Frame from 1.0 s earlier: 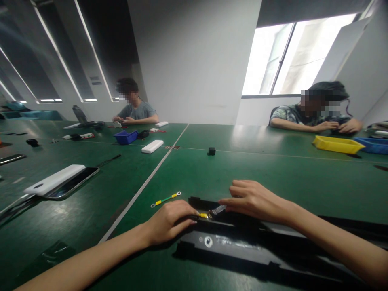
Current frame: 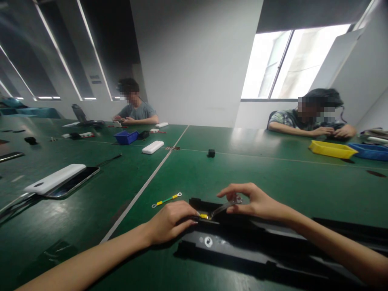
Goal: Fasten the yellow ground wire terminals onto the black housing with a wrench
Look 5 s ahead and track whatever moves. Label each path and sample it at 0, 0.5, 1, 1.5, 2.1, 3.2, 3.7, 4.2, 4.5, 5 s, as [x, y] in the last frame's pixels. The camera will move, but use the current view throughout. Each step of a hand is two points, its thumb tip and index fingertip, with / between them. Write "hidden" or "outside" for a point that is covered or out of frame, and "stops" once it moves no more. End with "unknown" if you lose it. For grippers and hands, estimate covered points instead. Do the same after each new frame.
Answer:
silver metal wrench: [224, 207] [216, 206] [226, 197] [225, 200] stops
right hand: [227, 211]/[219, 197] [203, 203]/[213, 215] [216, 183]/[221, 204] [214, 190]/[222, 208] [215, 185]/[223, 203] [212, 187]/[221, 208] [212, 188]/[220, 207] [211, 189]/[219, 209] [211, 190]/[218, 210] [213, 186]/[223, 205]

